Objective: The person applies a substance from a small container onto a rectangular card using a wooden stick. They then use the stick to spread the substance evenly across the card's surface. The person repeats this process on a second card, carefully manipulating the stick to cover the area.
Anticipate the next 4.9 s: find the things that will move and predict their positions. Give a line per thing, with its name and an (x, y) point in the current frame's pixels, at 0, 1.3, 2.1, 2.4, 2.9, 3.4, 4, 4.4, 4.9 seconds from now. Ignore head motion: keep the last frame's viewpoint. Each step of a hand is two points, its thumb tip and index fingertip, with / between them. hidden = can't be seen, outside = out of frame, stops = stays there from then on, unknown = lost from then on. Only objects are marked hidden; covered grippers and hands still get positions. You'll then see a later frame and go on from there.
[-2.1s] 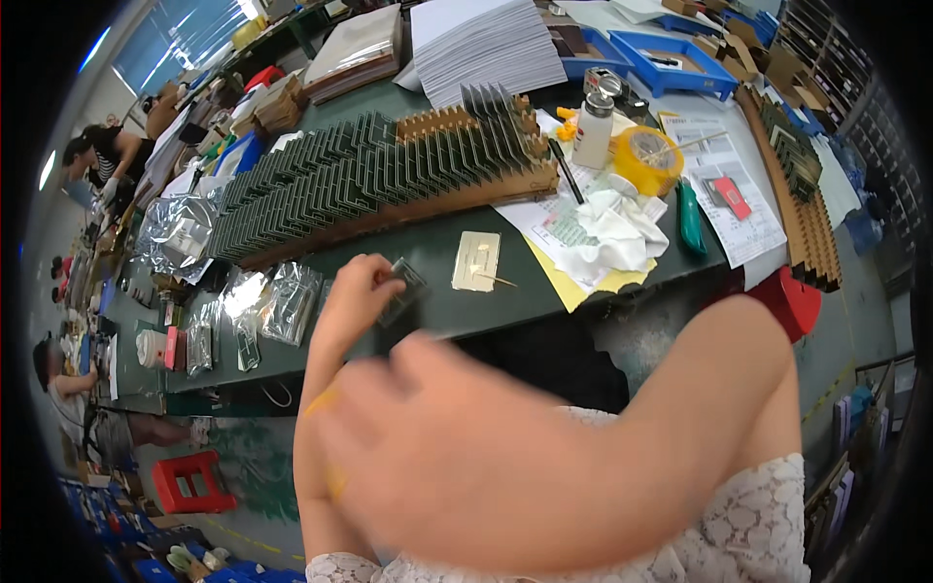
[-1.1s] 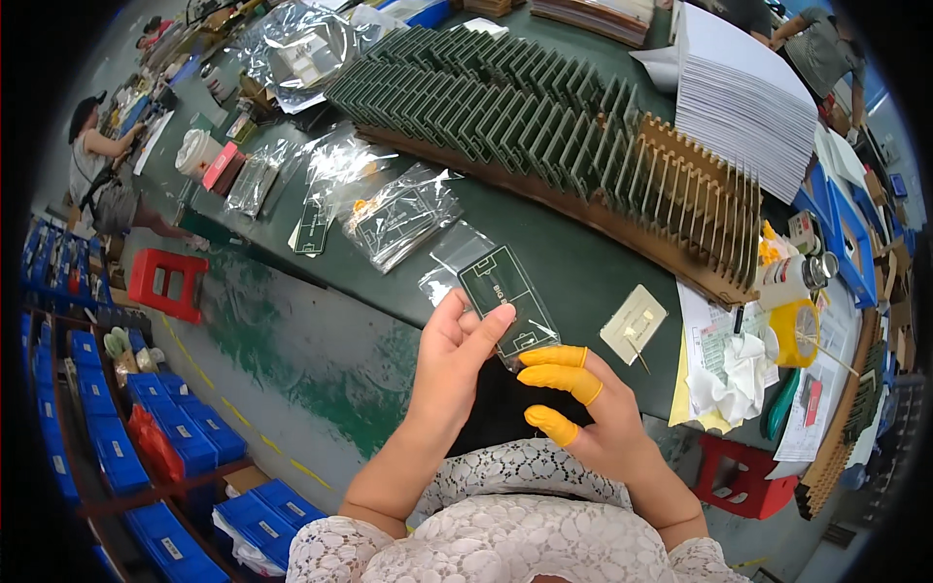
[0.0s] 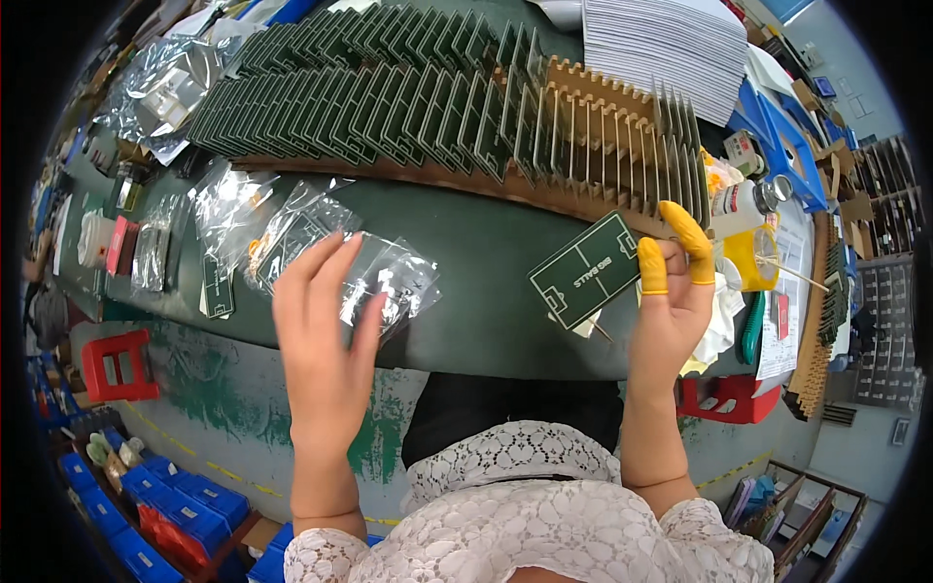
green and cream printed card: (586, 270) (566, 332) (486, 348) (466, 337) (450, 345) (496, 341) (498, 337) (500, 342) (510, 348)
thin wooden stick: (602, 332) (602, 332) (602, 332) (589, 321) (592, 316) (606, 321) (600, 308) stops
left hand: (369, 293)/(356, 243) (562, 408)/(531, 317) (536, 398)/(487, 300) (520, 389)/(466, 294) (498, 395)/(452, 301) (521, 381)/(490, 297) (522, 366)/(498, 291) (519, 369)/(500, 296) (525, 370)/(508, 299)
right hand: (640, 252)/(673, 209) (621, 320)/(620, 258) (617, 318)/(620, 298) (611, 344)/(619, 335) (615, 340)/(621, 333) (624, 336)/(628, 319) (618, 331)/(624, 308) stops

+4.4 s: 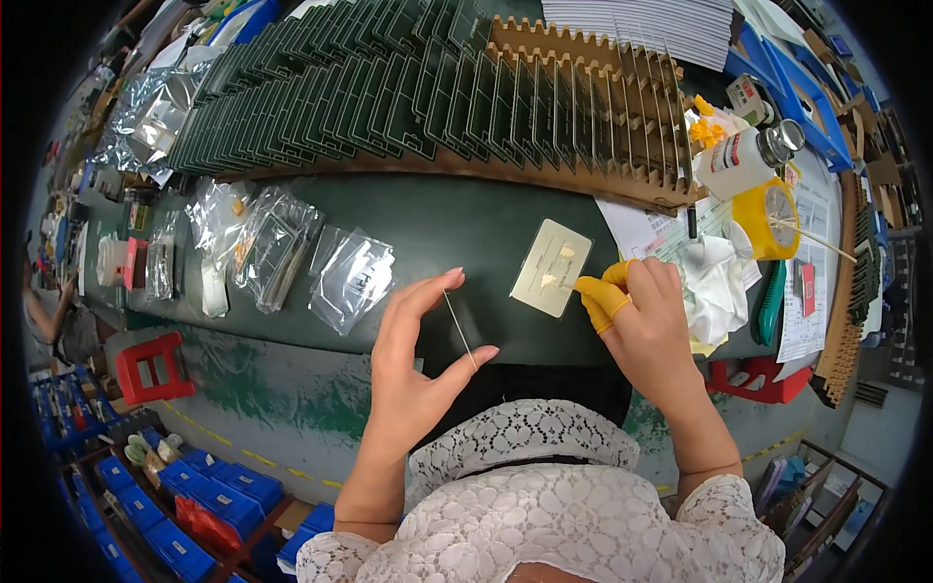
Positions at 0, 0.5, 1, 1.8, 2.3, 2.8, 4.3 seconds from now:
green and cream printed card: (459, 325) (470, 331) (506, 345) stops
thin wooden stick: (573, 287) (570, 286) (559, 337) (546, 335) (548, 337) (548, 340) (544, 348)
left hand: (486, 353)/(452, 277) (492, 354)/(460, 281) (511, 356)/(513, 291) (509, 361)/(512, 295) unknown
right hand: (598, 312)/(597, 288) (599, 305)/(598, 282) (586, 349)/(586, 318) (584, 345)/(574, 313) (584, 349)/(578, 316) (584, 350)/(578, 321) (583, 356)/(576, 330)

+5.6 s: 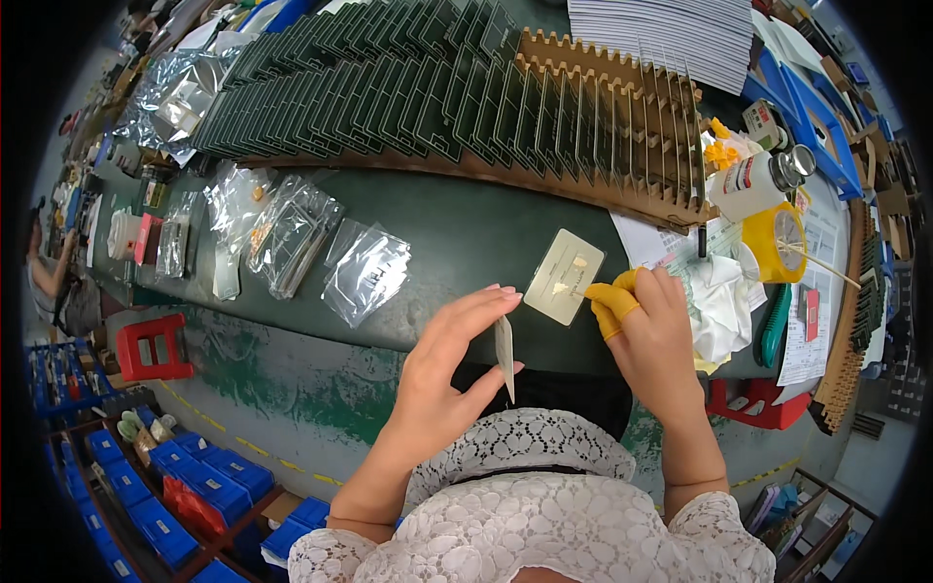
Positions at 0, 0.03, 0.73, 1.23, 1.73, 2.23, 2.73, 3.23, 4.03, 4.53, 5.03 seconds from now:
green and cream printed card: (504, 356) (505, 355) (517, 368) (518, 369) (518, 370) (518, 370) (519, 370) (514, 366) stops
thin wooden stick: (579, 293) (578, 292) (556, 359) (559, 361) (558, 363) (559, 362) (557, 365) (557, 363) (582, 294) (578, 304) (557, 390)
left hand: (506, 364)/(516, 300) (505, 365)/(516, 300) (505, 369)/(535, 316) (512, 370)/(532, 318) unknown
right hand: (605, 318)/(603, 290) (605, 317)/(603, 289) (585, 378)/(585, 350) (586, 380)/(586, 352) (587, 380)/(587, 351) (586, 378)/(587, 349) (585, 378)/(584, 352) (583, 380)/(585, 351) (603, 318)/(603, 291) (600, 324)/(599, 298) (582, 396)/(583, 371)

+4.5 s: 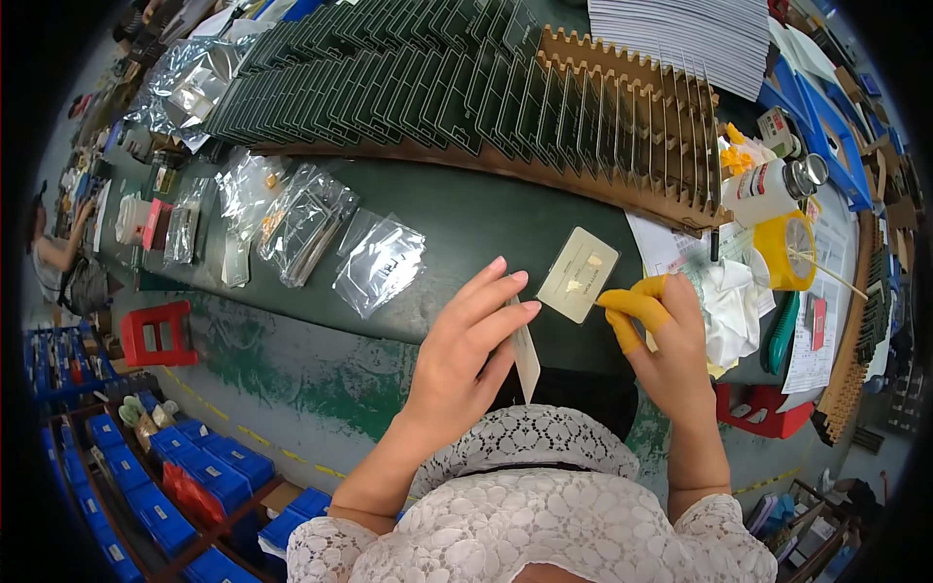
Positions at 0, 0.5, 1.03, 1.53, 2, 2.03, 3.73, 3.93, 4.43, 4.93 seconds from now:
thin wooden stick: (592, 302) (570, 387) (567, 387) (571, 387) (567, 383) (567, 383) (567, 388) (566, 388) (586, 376) (585, 371)
left hand: (512, 341)/(534, 304) (512, 337)/(533, 325) stops
right hand: (613, 323)/(613, 297) (593, 394)/(596, 368) (591, 395)/(594, 369) (593, 393)/(597, 372) (591, 391)/(596, 366) (590, 391)/(596, 367) (589, 395)/(595, 371) (590, 396)/(595, 373) (605, 387)/(609, 363) (606, 382)/(609, 356)

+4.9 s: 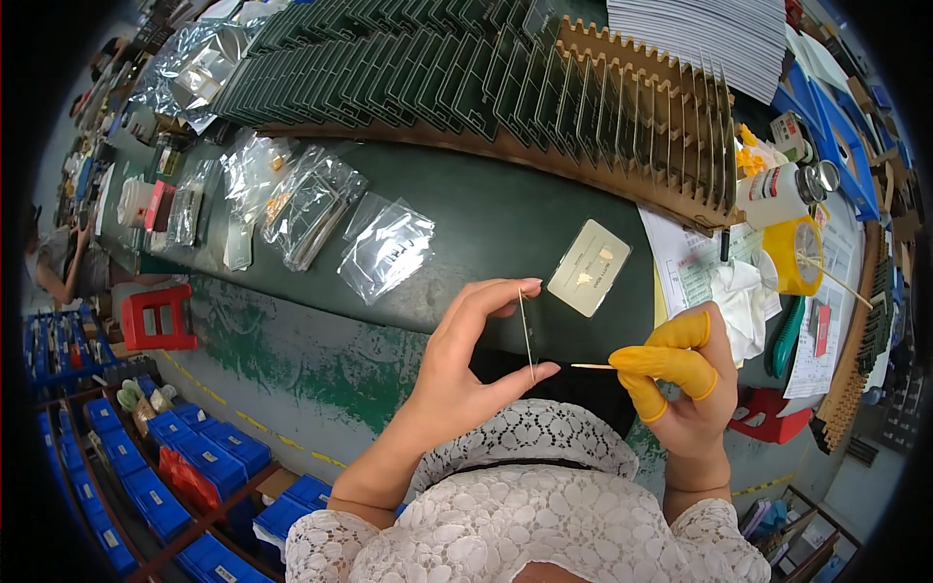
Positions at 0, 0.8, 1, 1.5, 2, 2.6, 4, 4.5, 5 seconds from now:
green and cream printed card: (526, 335) (560, 334) (560, 333) (559, 333) (558, 333) (535, 337) (479, 280) (484, 281) (495, 295)
thin wooden stick: (595, 366) (606, 319) (606, 321) (600, 324) (601, 322) (637, 313) (635, 295) (648, 287) (603, 290)
left hand: (548, 368)/(531, 286) (556, 403)/(560, 316) (554, 401)/(560, 313) (552, 401)/(557, 314) (555, 401)/(558, 313) (528, 340)/(543, 295) (468, 299)/(461, 272) (465, 305)/(449, 286) (478, 312)/(480, 299)
right hand: (615, 378)/(620, 352) (628, 343)/(639, 313) (627, 343)/(639, 314) (623, 345)/(635, 316) (623, 344)/(635, 315) (644, 330)/(660, 307) (649, 311)/(661, 287) (659, 309)/(664, 286) (623, 317)/(630, 293)

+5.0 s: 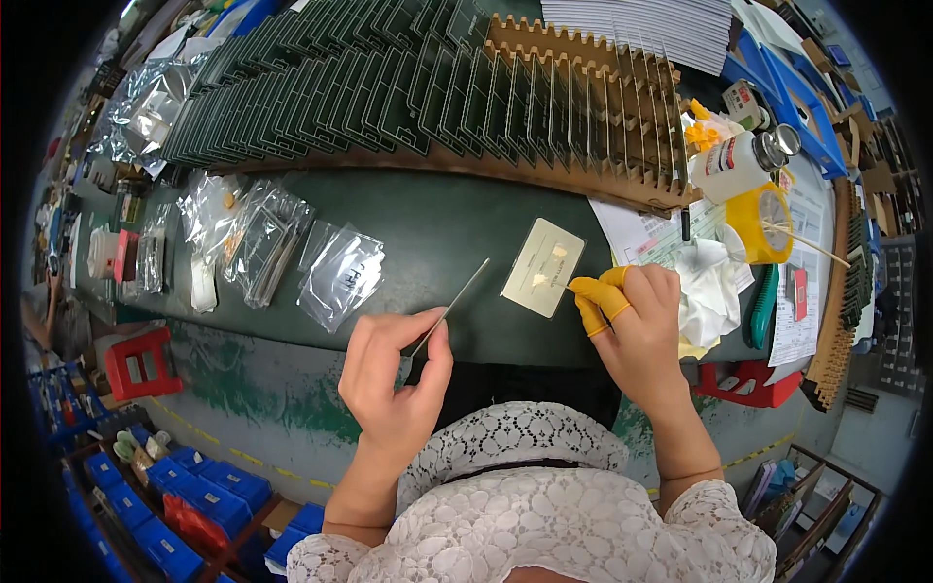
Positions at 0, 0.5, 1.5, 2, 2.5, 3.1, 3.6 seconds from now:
green and cream printed card: (449, 309) (458, 313) (480, 332) stops
thin wooden stick: (563, 287) (563, 285) (549, 308) (541, 305) (539, 304) (538, 303) (543, 295)
left hand: (435, 327)/(433, 316) (440, 333)/(440, 317) (468, 358)/(468, 345) (468, 356)/(468, 346) unknown
right hand: (587, 312)/(591, 287) (586, 311)/(588, 286) (570, 331)/(577, 307) (567, 332)/(573, 304) unknown

